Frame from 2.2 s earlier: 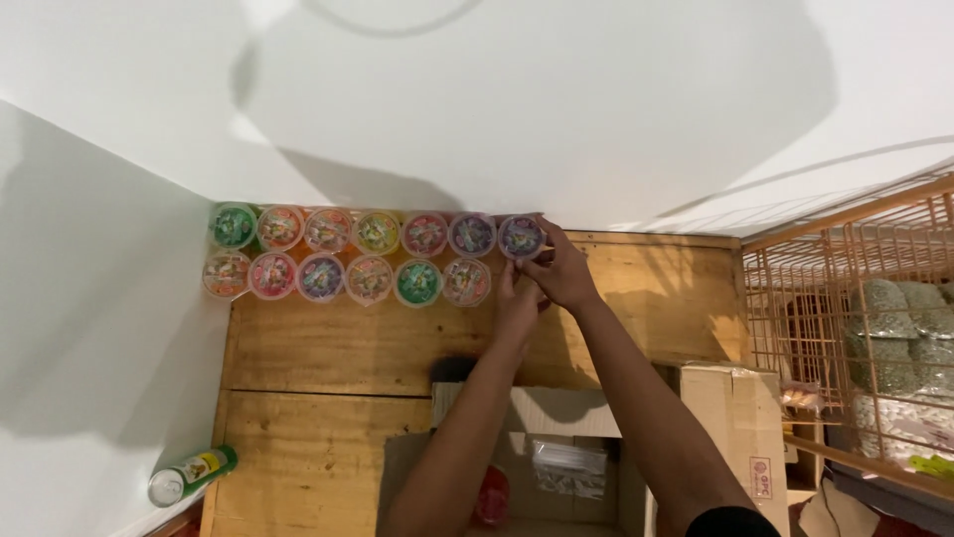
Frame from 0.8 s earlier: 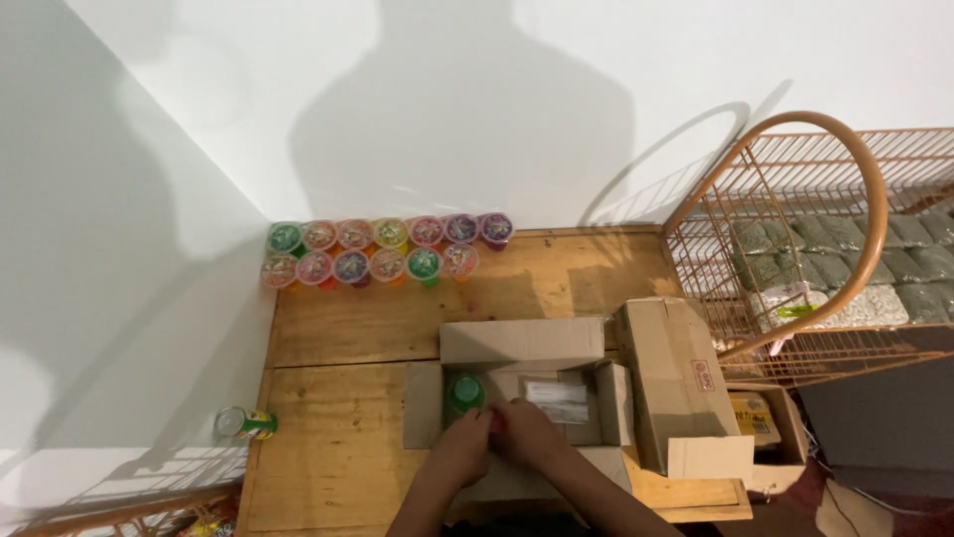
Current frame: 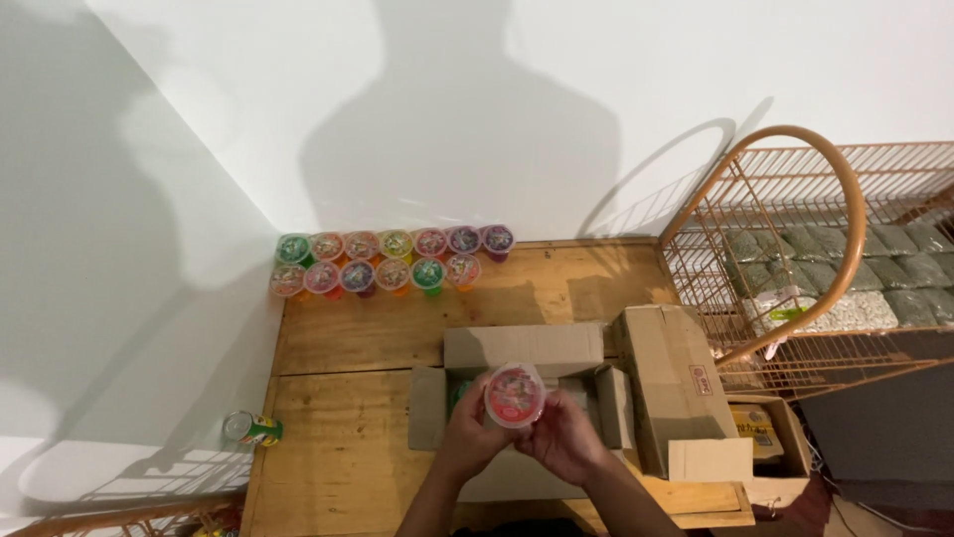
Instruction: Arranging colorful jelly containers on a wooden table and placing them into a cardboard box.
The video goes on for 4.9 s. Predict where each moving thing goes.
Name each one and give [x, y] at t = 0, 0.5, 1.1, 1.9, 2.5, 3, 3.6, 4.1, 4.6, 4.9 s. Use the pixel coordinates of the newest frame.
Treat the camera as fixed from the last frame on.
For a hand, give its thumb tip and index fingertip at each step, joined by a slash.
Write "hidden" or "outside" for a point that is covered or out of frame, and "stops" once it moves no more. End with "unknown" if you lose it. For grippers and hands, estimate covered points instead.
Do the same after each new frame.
red jelly cup: [514, 397] [510, 384] [511, 410] [520, 381] [525, 385] [528, 381] [526, 348] [507, 285] [493, 278] [488, 271]
left hand: [527, 425]/[510, 370] [518, 406]/[502, 368] [514, 444]/[510, 374] [498, 388]/[498, 378] [502, 388]/[504, 371] [513, 386]/[510, 364] [488, 345]/[489, 341] [495, 300]/[488, 286] [489, 292]/[492, 286] [486, 285]/[482, 276]
right hand: [544, 386]/[518, 398] [528, 399]/[529, 355] [548, 417]/[538, 387] [543, 397]/[538, 373] [530, 405]/[551, 367] [531, 405]/[542, 363] [535, 353]/[539, 342] [517, 291]/[520, 283] [496, 279]/[502, 272] [493, 272]/[498, 265]

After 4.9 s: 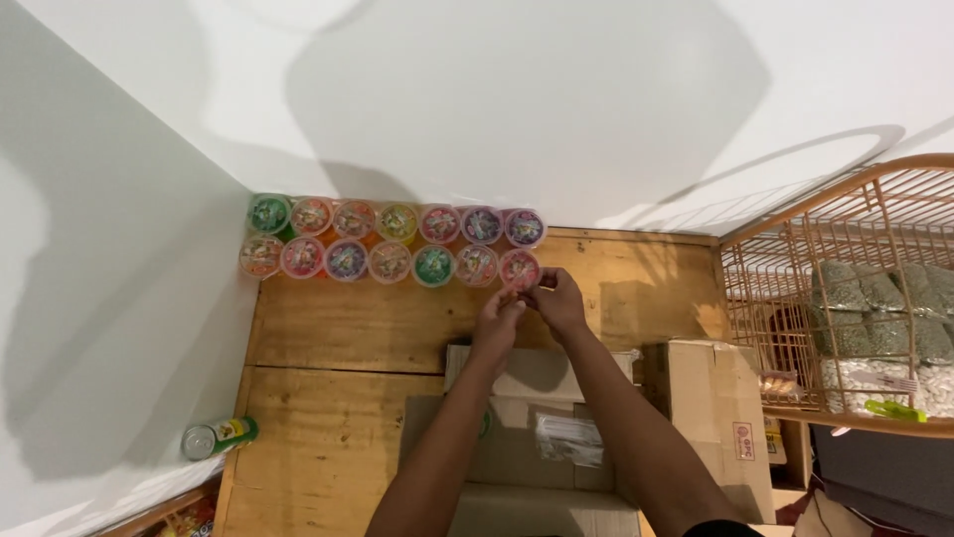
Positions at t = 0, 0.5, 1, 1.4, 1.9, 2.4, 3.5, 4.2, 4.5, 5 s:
green jelly cup: [486, 422] [486, 422] [475, 428] [513, 471] [557, 496] [552, 492] [556, 487] [574, 417] [589, 354] [579, 264]
left hand: [520, 301]/[515, 286] [512, 346]/[516, 336] [482, 459]/[490, 436] [510, 483]/[505, 460] [536, 487]/[539, 479] [511, 473]/[539, 478] [516, 460]/[557, 473] [552, 430]/[549, 402] [557, 366]/[549, 349] [577, 292]/[573, 281]
right hand: [529, 284]/[535, 274] [552, 302]/[557, 290] [522, 445]/[519, 445] [541, 456]/[535, 460] [587, 519]/[584, 460] outside/[573, 476] outside/[573, 465] [575, 469]/[601, 397] [583, 394]/[614, 344] [577, 283]/[598, 255]

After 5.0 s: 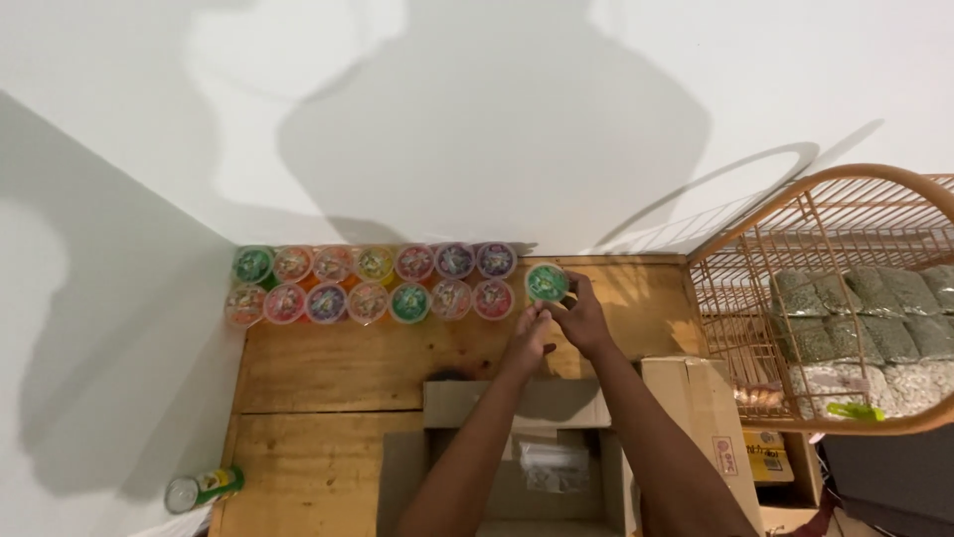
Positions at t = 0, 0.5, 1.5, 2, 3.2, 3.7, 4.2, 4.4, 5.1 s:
green jelly cup: [546, 283] [538, 269] [540, 256] stops
cardboard box with red handling symbols: [517, 473] [517, 473] [517, 473] [519, 472] [482, 474] [486, 460] [485, 464] [484, 465] [492, 471]
left hand: [545, 311]/[543, 300] [545, 314]/[540, 301] [558, 479]/[561, 460] [508, 473]/[503, 448] [407, 457]/[382, 406] [396, 469]/[398, 436] [422, 459]/[391, 423] [420, 458]/[390, 426] [418, 452]/[397, 430]
right hand: [543, 302]/[561, 274] [535, 283]/[556, 255] [613, 452]/[618, 436] [600, 499]/[635, 457] outside/[542, 492] [555, 460]/[576, 435] [561, 459]/[560, 440] [558, 455]/[564, 440] [574, 464]/[581, 445]

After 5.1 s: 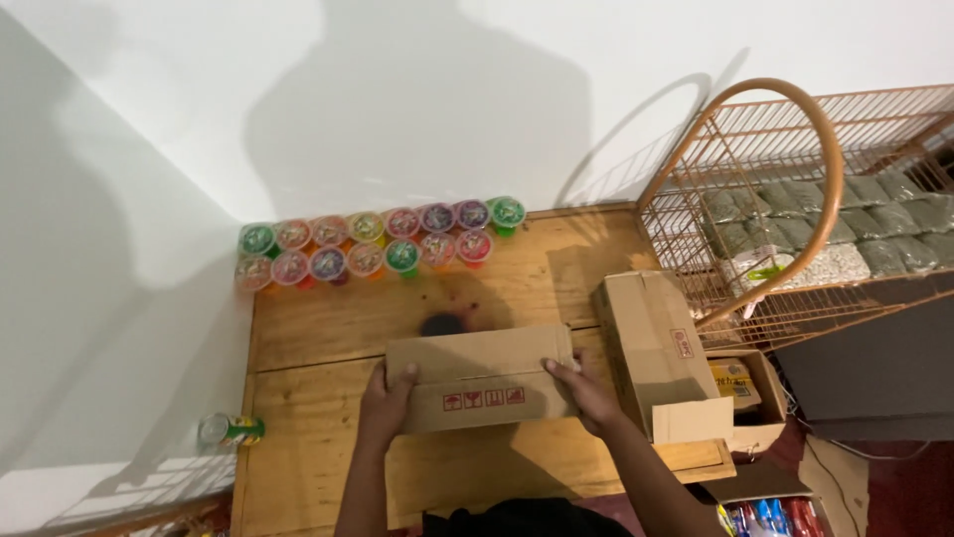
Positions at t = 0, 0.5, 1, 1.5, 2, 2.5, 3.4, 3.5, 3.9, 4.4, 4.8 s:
cardboard box with red handling symbols: [480, 377] [613, 337] [902, 362] [844, 262] [792, 211] stops
cardboard box with small red stamp: [656, 352] [656, 352] [656, 352] [669, 367] [675, 366] [677, 374] [679, 370] [663, 374] [639, 383] [636, 396] [625, 396]
left hand: [413, 362]/[394, 355] [510, 322]/[501, 291] [769, 376]/[759, 316] [672, 455]/[678, 399] [677, 463]/[684, 401] [699, 465]/[683, 445] [665, 468]/[702, 406] [656, 464]/[695, 394] [606, 440]/[627, 413] [601, 413]/[609, 378] [590, 428]/[607, 383]
right hand: [549, 360]/[558, 352] [711, 393]/[715, 372] outside/[939, 451] [923, 338]/[909, 357] [857, 314]/[828, 300] [714, 440]/[732, 407] [695, 454]/[720, 418] [666, 463]/[693, 432] [604, 466]/[617, 437] [644, 417]/[650, 401] [680, 378]/[728, 349]

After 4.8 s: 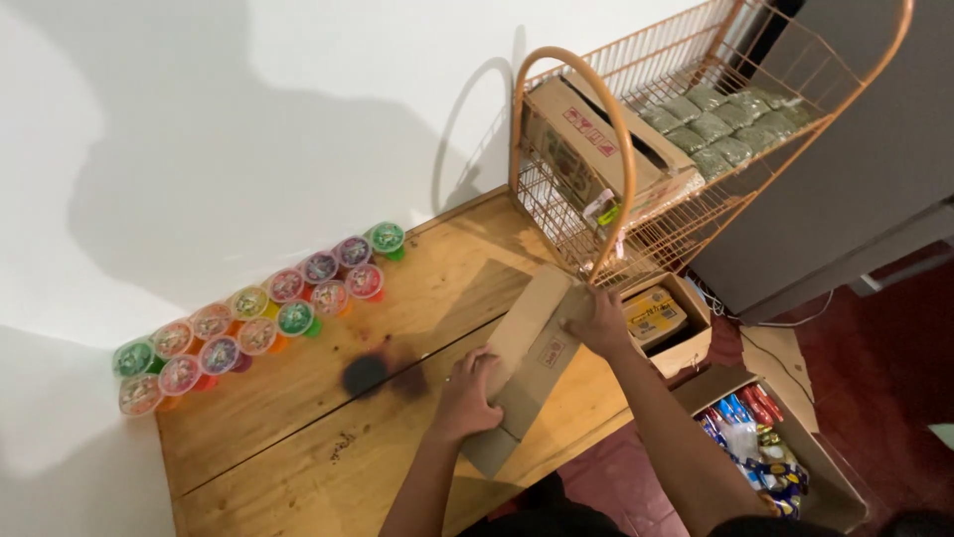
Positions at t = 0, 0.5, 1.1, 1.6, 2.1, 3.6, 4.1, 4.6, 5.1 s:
cardboard box with small red stamp: [525, 362] [449, 384] [456, 394] [459, 404] [464, 404] [452, 402] stops
teal green jelly cup: hidden [398, 433] [398, 433] [398, 433] [398, 433] [396, 441] [395, 429] [390, 315] [394, 296]
left hand: [496, 406]/[496, 360] [382, 366]/[367, 346] [382, 381]/[376, 368] [375, 386]/[373, 376] [369, 386]/[371, 386] [384, 439]/[377, 435] [375, 420]/[371, 429] [381, 335]/[377, 323] [391, 314]/[387, 307]
right hand: [563, 325]/[591, 283] [548, 344]/[554, 349] [540, 401]/[531, 358] [513, 383]/[531, 348] [546, 348]/[554, 326] [425, 440]/[442, 440] [415, 426]/[430, 426] [406, 311]/[413, 312] [406, 287]/[410, 288]

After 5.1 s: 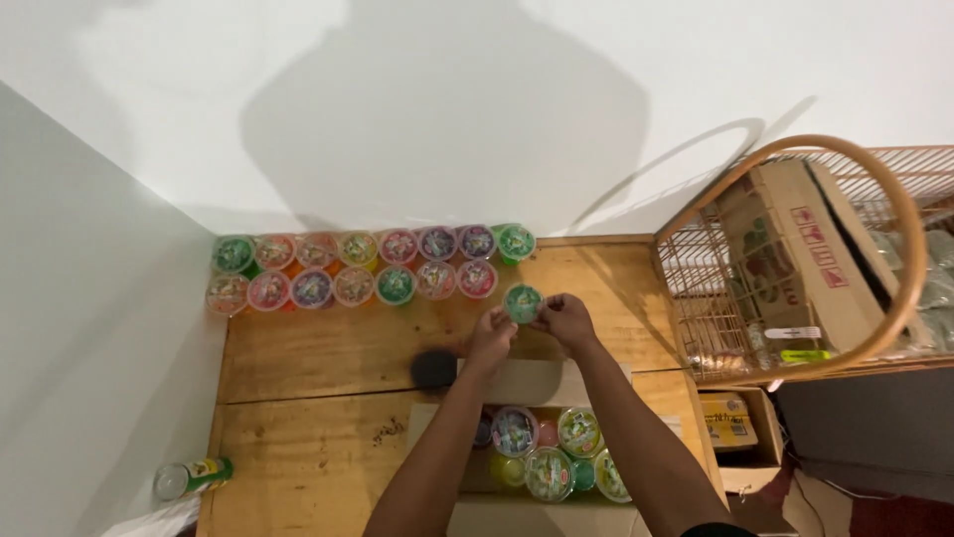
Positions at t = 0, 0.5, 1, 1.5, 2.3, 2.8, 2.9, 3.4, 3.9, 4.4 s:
teal green jelly cup: [522, 304] [513, 286] [517, 275] stops
pale purple jelly cup: [514, 431] [514, 431] [514, 431] [514, 431] [517, 430] [517, 431] [519, 433] [555, 403] [581, 367] [597, 289]
left hand: [514, 324]/[511, 312] [516, 320]/[505, 299] [501, 363]/[502, 352] [532, 474]/[530, 463] [495, 437]/[488, 415] [500, 419]/[490, 415] [506, 416]/[496, 412] [531, 399]/[534, 388] [563, 376]/[559, 352] [583, 344]/[579, 327]
right hand: [539, 303]/[542, 305] [531, 288]/[534, 289] [569, 313]/[567, 312] [566, 472]/[577, 462] [535, 441]/[544, 424] [530, 444]/[545, 431] [534, 444]/[548, 432] [584, 411]/[578, 411] [604, 378]/[607, 365] [613, 296]/[609, 287]

